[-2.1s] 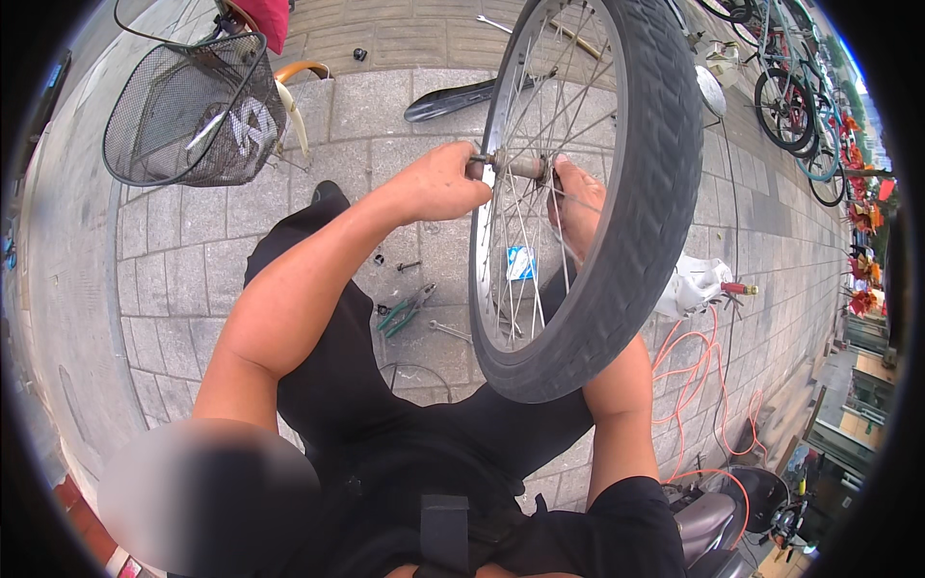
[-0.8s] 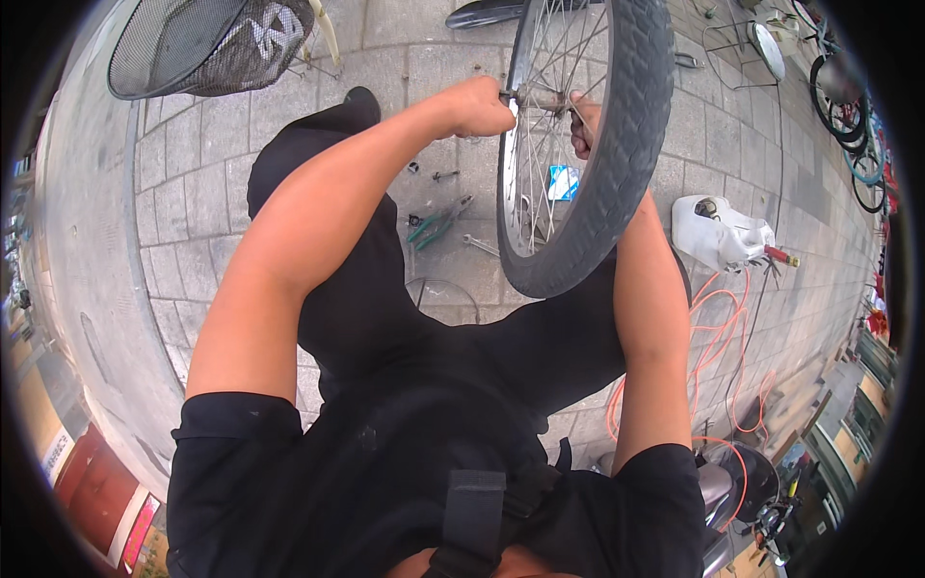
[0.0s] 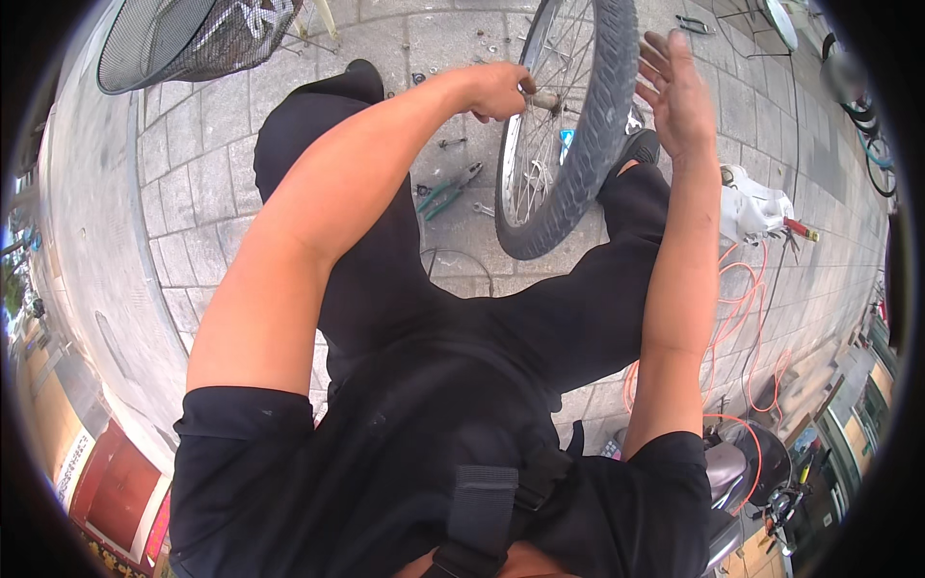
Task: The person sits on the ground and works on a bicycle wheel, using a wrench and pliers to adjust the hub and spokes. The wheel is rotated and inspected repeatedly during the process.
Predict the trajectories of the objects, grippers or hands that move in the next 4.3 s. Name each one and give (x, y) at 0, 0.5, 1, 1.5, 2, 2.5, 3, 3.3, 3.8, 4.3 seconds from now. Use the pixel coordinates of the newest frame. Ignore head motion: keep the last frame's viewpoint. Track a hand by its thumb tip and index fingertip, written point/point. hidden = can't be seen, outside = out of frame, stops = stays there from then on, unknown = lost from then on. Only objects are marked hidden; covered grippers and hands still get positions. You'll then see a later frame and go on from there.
bicycle wheel with grey tire: (564, 108) (567, 134) (600, 106) (594, 133) (570, 158) (562, 161) (563, 164) (561, 161) (567, 164) (559, 161)
green-handled pliers: (448, 192) (448, 192) (461, 184) (468, 168) (506, 169) (510, 163) stops
left hand: (520, 107)/(523, 100) (462, 120)/(458, 110) (448, 210)/(441, 186) (466, 189)/(461, 200) (504, 191)/(509, 187) (512, 194)/(510, 192) (511, 199)/(504, 196) (507, 193)/(504, 189) (508, 188)/(507, 184) (512, 190)/(514, 190)
right hand: (666, 46)/(642, 51) (633, 42)/(641, 21) (678, 40)/(671, 28) (670, 39)/(666, 25) (658, 57)/(658, 38) (649, 59)/(652, 37) (647, 60)/(651, 37) (643, 56)/(648, 35) (643, 61)/(646, 38) (632, 53)/(637, 31)

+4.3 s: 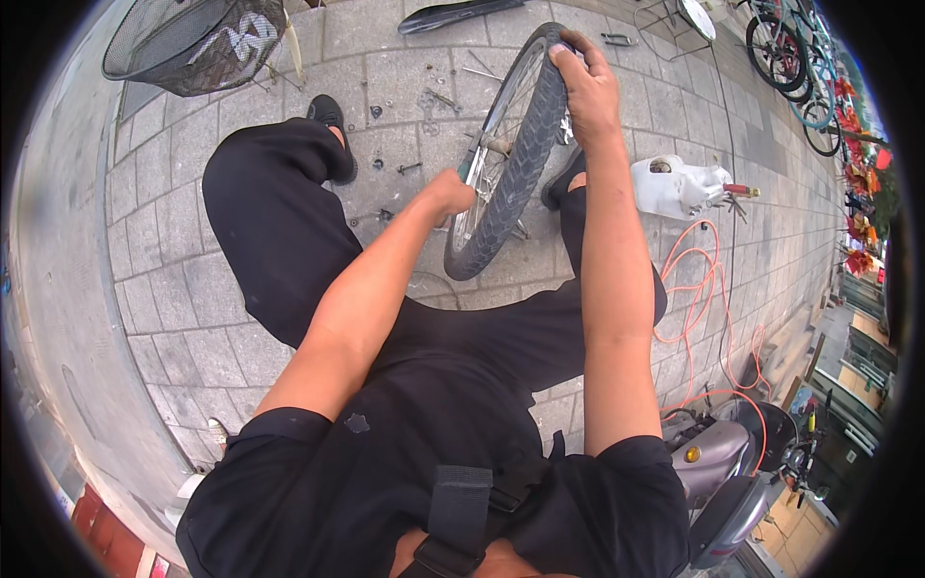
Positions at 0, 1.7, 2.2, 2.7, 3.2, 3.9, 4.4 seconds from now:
bicycle wheel with grey tire: (509, 150) (457, 131) (472, 135) (469, 136) stops
silver open-end wrench: hidden (538, 177) (517, 163) (508, 160) (505, 158) (503, 157) (496, 196)
left hand: (468, 196)/(470, 199) (455, 171)/(453, 179) (468, 187)/(459, 189) (471, 186)/(463, 187) (466, 189)/(456, 191) (466, 184)/(452, 198) (459, 187)/(449, 193)
right hand: (558, 50)/(560, 36) (532, 182)/(540, 179) (510, 162)/(505, 172) (501, 162)/(501, 164) (499, 163)/(503, 156) (497, 162)/(504, 150) (494, 190)/(496, 191)

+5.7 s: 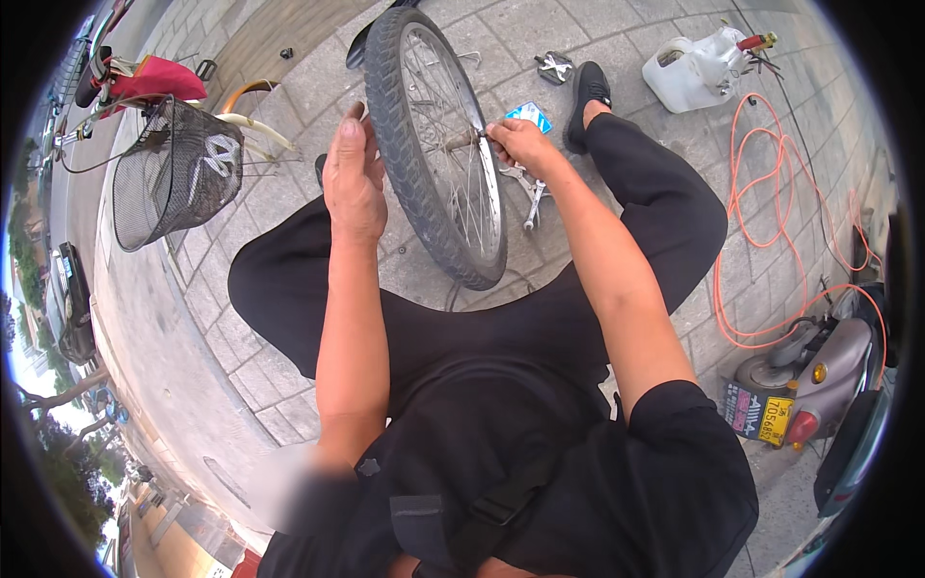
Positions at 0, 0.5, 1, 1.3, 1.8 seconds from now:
left hand: (357, 124)/(372, 110) (397, 122)/(386, 105) (414, 134)/(398, 107) (412, 134)/(396, 109) (435, 159)/(433, 149)
right hand: (489, 127)/(491, 142) (485, 145)/(481, 136) (489, 153)/(490, 138) stops

